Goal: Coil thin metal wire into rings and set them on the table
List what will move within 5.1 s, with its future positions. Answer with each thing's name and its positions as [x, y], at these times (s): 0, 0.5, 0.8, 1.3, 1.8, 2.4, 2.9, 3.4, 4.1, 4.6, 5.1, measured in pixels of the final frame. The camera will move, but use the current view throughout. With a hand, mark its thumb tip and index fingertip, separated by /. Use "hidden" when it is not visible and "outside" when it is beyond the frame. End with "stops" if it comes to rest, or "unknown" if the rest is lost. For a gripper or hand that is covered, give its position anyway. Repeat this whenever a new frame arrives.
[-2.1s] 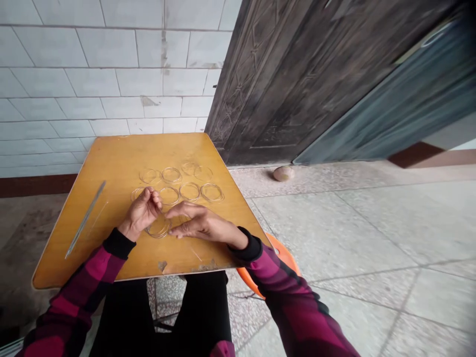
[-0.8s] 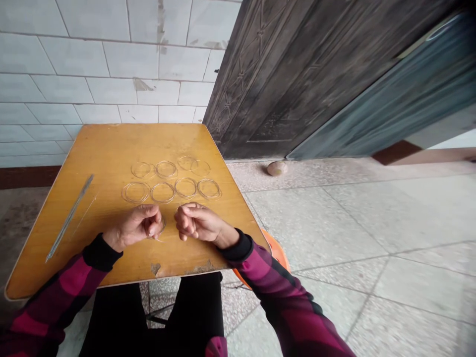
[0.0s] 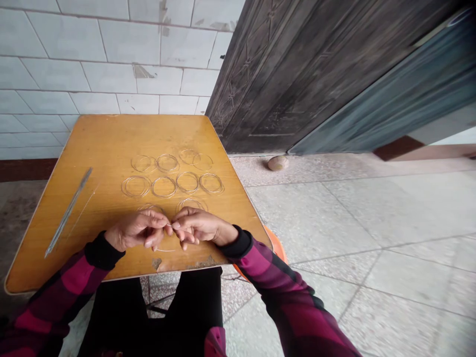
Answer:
thin metal wire: [168, 238] [166, 240] [166, 227] [174, 223] [166, 213] [166, 211] [172, 215] [176, 213] stops
left hand: [165, 222]/[169, 235] [166, 231]/[167, 238] [164, 219]/[166, 222] [164, 219]/[165, 218] [156, 212]/[155, 211] [153, 216]/[152, 215] [157, 215]/[155, 215] [159, 217]/[157, 219] [160, 215]/[158, 218] stops
right hand: [172, 226]/[176, 234] [171, 230]/[172, 238] [173, 208]/[171, 220] [173, 206]/[165, 208] [166, 240]/[168, 185] [166, 242]/[174, 185] [164, 243]/[178, 190] [167, 246]/[179, 190] [170, 243]/[180, 186] [166, 247]/[179, 186] [165, 241]/[180, 189]

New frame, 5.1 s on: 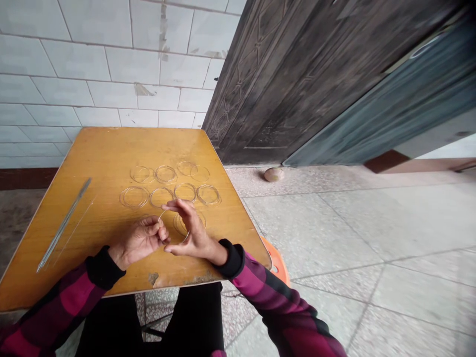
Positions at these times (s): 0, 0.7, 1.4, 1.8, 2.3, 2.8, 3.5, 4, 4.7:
thin metal wire: [173, 226] [173, 225] [172, 223] [170, 222] [174, 224] [170, 236] [169, 235] [167, 234] [166, 233]
left hand: [158, 226]/[159, 228] [158, 227]/[156, 228] [156, 224]/[156, 221] [156, 223]/[156, 221] [158, 226]/[158, 223] [163, 230]/[159, 222] [159, 222]/[177, 227] [159, 220]/[171, 225] [158, 214]/[174, 223]
right hand: [162, 254]/[177, 201] [163, 256]/[179, 198] [166, 258]/[184, 192] [165, 249]/[177, 194] [166, 251]/[172, 199] [175, 229]/[161, 223] [174, 221]/[172, 224] stops

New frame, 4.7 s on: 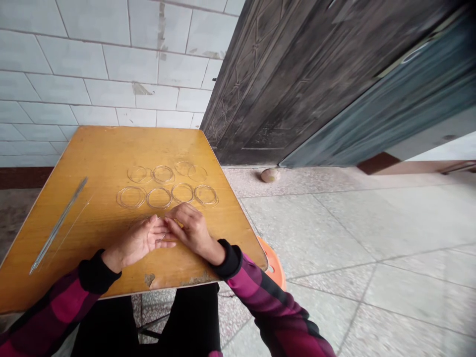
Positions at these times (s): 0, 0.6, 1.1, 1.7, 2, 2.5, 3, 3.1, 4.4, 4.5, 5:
thin metal wire: [163, 233] [161, 229] [161, 224] [160, 228] [161, 229] [157, 235] [158, 238] [157, 239] [156, 229] [156, 230] [155, 220]
left hand: [155, 214]/[171, 223] [152, 211]/[155, 218] [147, 208]/[148, 214] [153, 212]/[152, 219] [154, 212]/[153, 220] [154, 214]/[151, 225] [154, 218]/[148, 231] [154, 220]/[146, 233] [171, 244]/[165, 207] [172, 247]/[165, 208] [159, 242]/[152, 197]
right hand: [169, 218]/[167, 221] [168, 216]/[168, 219] [170, 220]/[169, 209] [168, 217]/[167, 212] [169, 217]/[166, 218] [168, 228]/[165, 227] [171, 232]/[167, 230] [172, 231]/[166, 231] [172, 223]/[169, 222] stops

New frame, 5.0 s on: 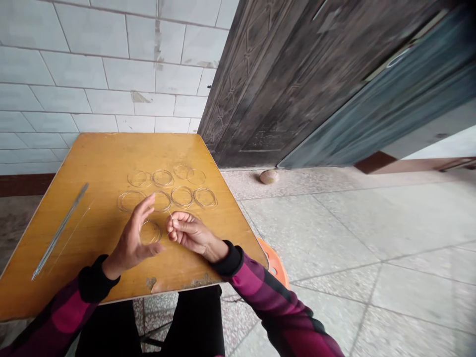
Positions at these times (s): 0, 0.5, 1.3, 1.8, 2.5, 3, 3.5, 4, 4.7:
thin metal wire: [155, 224] [147, 228] [155, 223] [154, 228] [154, 229] [154, 232] [156, 228] [151, 229] [191, 218]
left hand: [160, 245]/[152, 201] [131, 207]/[148, 211] [164, 249]/[160, 206] [164, 245]/[166, 213] [164, 241]/[168, 214] [167, 247]/[170, 217] [166, 240]/[165, 210] [150, 224]/[148, 203] [153, 220]/[153, 213]
right hand: [174, 224]/[172, 225] [160, 232]/[159, 232] [171, 222]/[169, 223] [171, 226]/[168, 226] [167, 226]/[161, 227] [168, 229]/[162, 232] [172, 219]/[162, 223] [171, 222]/[164, 218] [193, 210]/[190, 213]

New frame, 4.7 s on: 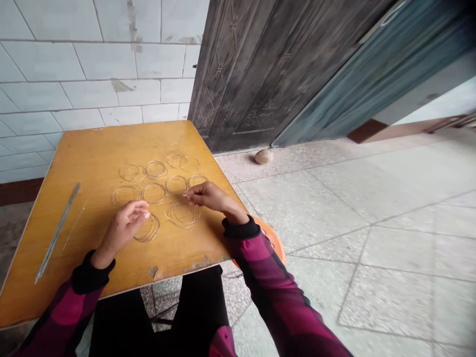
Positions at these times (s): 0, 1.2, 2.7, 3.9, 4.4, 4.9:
thin metal wire: [186, 206] [187, 166] stops
thin metal wire: [72, 232] [63, 244] [143, 211] [151, 235] [155, 239] [158, 251]
left hand: [148, 213]/[147, 206] [69, 231]/[66, 236] [139, 198]/[136, 200] [136, 213]/[134, 227] [149, 224]/[151, 236] [155, 244]/[159, 252]
right hand: [187, 198]/[185, 202] [188, 190]/[187, 194] [160, 234]/[142, 236] [174, 204]/[181, 223] [162, 227]/[175, 239] [160, 243]/[165, 251]

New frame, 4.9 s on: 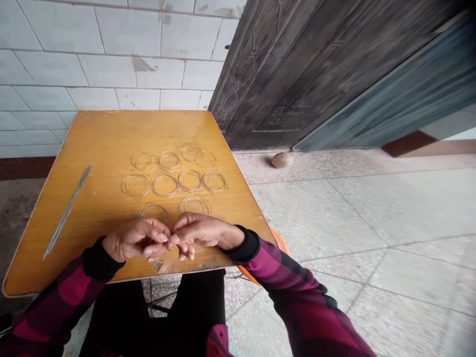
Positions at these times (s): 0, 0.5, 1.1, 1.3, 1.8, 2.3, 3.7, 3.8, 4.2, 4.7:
thin metal wire: [170, 249] [166, 235] [172, 236] [171, 238] [175, 216] stops
left hand: [165, 239]/[170, 249] [165, 228]/[167, 229] [168, 228]/[168, 231] [169, 231]/[167, 233] [162, 214]/[160, 214] [163, 212]/[159, 215] [163, 214]/[160, 215] [163, 215]/[160, 216] [163, 214]/[160, 214] [165, 214]/[160, 218]
right hand: [171, 239]/[175, 248] [175, 223]/[166, 220] [176, 225]/[172, 228] [175, 226]/[173, 229] [167, 239]/[163, 192] [169, 230]/[165, 189] [174, 244]/[169, 186] stops

